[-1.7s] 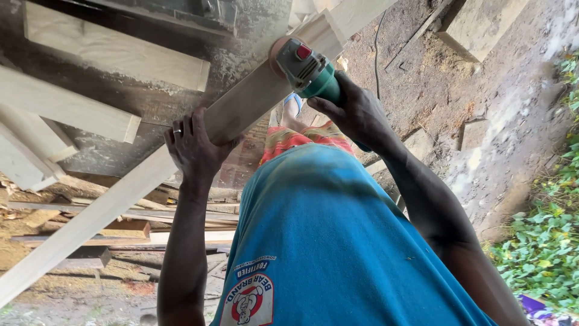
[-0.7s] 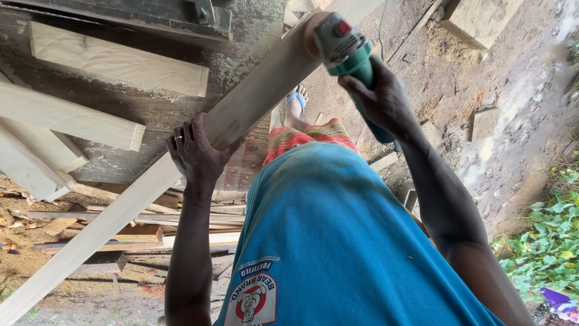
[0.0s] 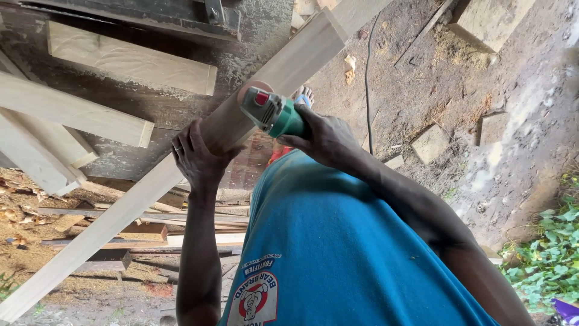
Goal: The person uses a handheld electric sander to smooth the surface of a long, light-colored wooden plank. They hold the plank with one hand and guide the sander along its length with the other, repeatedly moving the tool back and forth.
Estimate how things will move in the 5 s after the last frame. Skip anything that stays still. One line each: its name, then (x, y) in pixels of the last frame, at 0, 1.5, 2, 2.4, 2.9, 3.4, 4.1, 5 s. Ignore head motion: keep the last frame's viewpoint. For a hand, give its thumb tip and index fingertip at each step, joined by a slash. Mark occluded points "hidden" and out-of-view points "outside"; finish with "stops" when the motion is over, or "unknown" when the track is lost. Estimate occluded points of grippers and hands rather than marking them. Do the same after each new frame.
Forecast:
green handheld electric sander: (286, 119) (366, 72) (301, 121) (301, 131) (348, 96) (370, 84) (326, 120) (307, 98)
short light wooden plank: (262, 91) (263, 94) (259, 105) (265, 101) stops
left hand: (247, 144)/(200, 120) (244, 144)/(200, 121) (199, 137)/(182, 125) (199, 124)/(194, 136) (199, 123)/(194, 136) (200, 124)/(195, 137) (196, 126)/(195, 137) (196, 128)/(194, 139)
right hand: (280, 138)/(293, 108) (351, 82)/(359, 79) (292, 140)/(306, 116) (293, 150)/(306, 121) (330, 110)/(346, 97) (359, 95)/(364, 86) (309, 135)/(325, 116) (293, 119)/(307, 94)

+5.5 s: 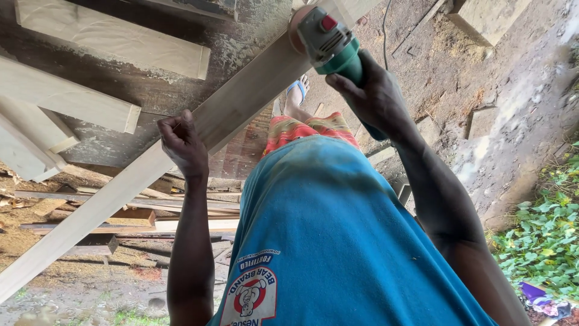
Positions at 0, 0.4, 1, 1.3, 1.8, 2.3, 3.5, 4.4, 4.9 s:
green handheld electric sander: (342, 63) (360, 53) (316, 101) (302, 118) (385, 68) (418, 100) (417, 104) (344, 102) (295, 118)
left hand: (185, 114)/(184, 126) (185, 113)/(183, 123) (186, 112)/(184, 123) (185, 111)/(184, 123) (185, 110)/(183, 122) (297, 90)/(259, 30) (240, 125)/(248, 120) (249, 135)/(205, 99) (243, 129)/(210, 101)
right hand: (328, 79)/(337, 68) (346, 62)/(355, 61) (302, 119)/(320, 97) (292, 138)/(307, 109) (367, 77)/(379, 71) (412, 104)/(413, 103) (405, 105)/(408, 104) (332, 115)/(342, 102) (285, 138)/(297, 108)

